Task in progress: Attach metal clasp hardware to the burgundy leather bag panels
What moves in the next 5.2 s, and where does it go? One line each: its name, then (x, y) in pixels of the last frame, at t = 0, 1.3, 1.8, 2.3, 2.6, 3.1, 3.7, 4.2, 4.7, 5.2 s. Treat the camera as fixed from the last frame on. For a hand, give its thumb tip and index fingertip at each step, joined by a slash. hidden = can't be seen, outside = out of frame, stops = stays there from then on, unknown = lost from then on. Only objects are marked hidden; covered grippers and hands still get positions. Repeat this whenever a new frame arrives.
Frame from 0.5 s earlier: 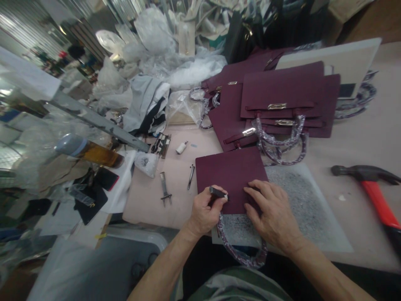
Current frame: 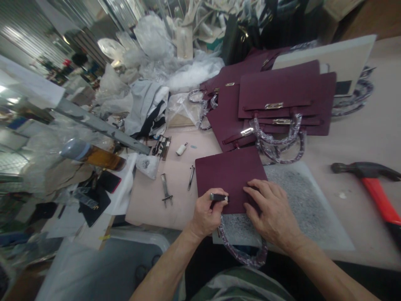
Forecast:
flat dark metal punch: (218, 197) (214, 204) (218, 207) (218, 201) (218, 195) stops
left hand: (224, 199)/(226, 196) (225, 204)/(224, 201) (232, 209)/(228, 203) (224, 202)/(228, 200) (224, 198)/(228, 196) stops

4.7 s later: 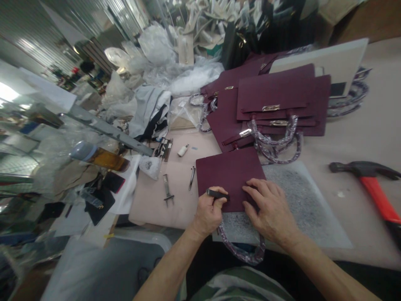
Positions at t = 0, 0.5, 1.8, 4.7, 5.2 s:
flat dark metal punch: (216, 194) (218, 194) (221, 191) (226, 193) (223, 198)
left hand: (223, 196)/(226, 194) (224, 196)/(228, 194) (226, 196)/(230, 193) (230, 200)/(230, 197) (226, 197)/(228, 195)
right hand: (246, 199)/(242, 189) (247, 199)/(243, 189) (247, 200)/(243, 190) (342, 206)/(344, 200) (246, 202)/(241, 191)

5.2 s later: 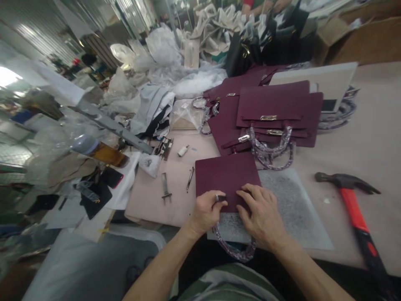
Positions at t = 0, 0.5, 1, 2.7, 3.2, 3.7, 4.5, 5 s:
flat dark metal punch: (221, 198) (218, 190) (224, 191) (231, 191) (231, 195) (232, 190) (176, 174) (177, 176)
thin round metal punch: (190, 179) (190, 179) (190, 179) (190, 179) (190, 179) (190, 179) (190, 179) (191, 170)
red-handled claw hammer: (354, 209) (354, 209) (354, 209) (303, 213) (278, 225) (311, 219) (362, 210) (362, 210)
left hand: (223, 197)/(225, 195) (225, 193)/(228, 191) (228, 195)/(232, 194) (232, 199)/(234, 197) (233, 198)/(233, 197) (233, 198)/(234, 195) (181, 180)/(180, 179) (193, 176)/(190, 176)
right hand: (241, 203)/(237, 193) (240, 202)/(237, 192) (241, 201)/(237, 192) (305, 238)/(312, 243) (298, 242)/(316, 244) unknown

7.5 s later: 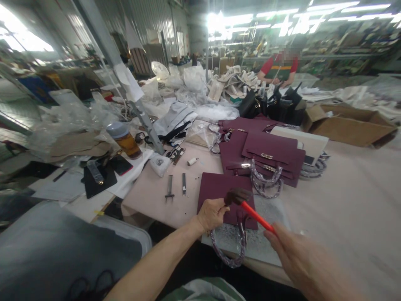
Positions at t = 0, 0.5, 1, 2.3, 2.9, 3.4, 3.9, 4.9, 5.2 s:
burgundy bag panel with wrapped handle: (226, 196) (226, 196) (226, 196) (216, 190) hidden hidden hidden hidden hidden
burgundy bag panel with metal clasp: (269, 148) (269, 148) (269, 148) (269, 148) (269, 148) (269, 148) (272, 149) (239, 209) (236, 203)
thin round metal punch: (227, 203) (229, 202) (228, 204) hidden (205, 196) stops
left hand: (227, 206)/(229, 209) (228, 206)/(227, 211) (230, 206)/(231, 208) (204, 199)/(200, 201) unknown

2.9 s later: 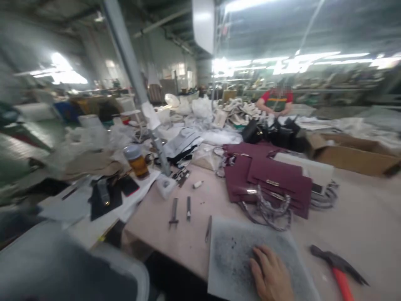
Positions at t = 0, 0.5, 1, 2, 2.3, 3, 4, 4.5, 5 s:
burgundy bag panel with metal clasp: (274, 174) (274, 174) (278, 178) (249, 245) (245, 237) (248, 238) stops
burgundy bag panel with metal clasp: (283, 194) (283, 194) (283, 194) (283, 194) (283, 194) (274, 178) stops
T-shaped pronged metal punch: (174, 212) (174, 212) (174, 212) (174, 212) (174, 212) (174, 212) (174, 212) (174, 210) (187, 213)
right hand: (257, 260)/(255, 251) (284, 230)/(281, 219) (275, 210)/(276, 214) outside outside (277, 208)/(278, 203) (236, 255)/(237, 234) stops

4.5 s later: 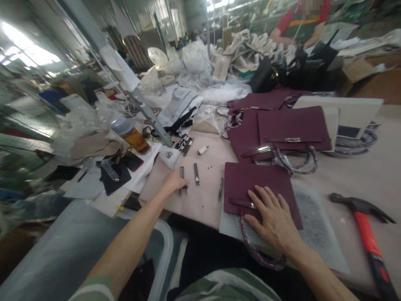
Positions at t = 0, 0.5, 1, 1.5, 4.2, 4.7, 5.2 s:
burgundy bag panel with metal clasp: (261, 192) (262, 191) (260, 186) (262, 184) (278, 198) (268, 190) (267, 189)
T-shaped pronged metal punch: (182, 178) (193, 179) (221, 184) (223, 190) hidden (226, 186) (227, 191)
left hand: (187, 183)/(181, 183) (200, 184)/(197, 181) (229, 191)/(231, 186) (231, 194)/(232, 191) unknown
right hand: (248, 210)/(249, 192) (249, 210)/(248, 192) (249, 209)/(249, 191) (249, 209)/(249, 191) (253, 227)/(260, 200) (246, 213)/(250, 193) (247, 210)/(249, 193)

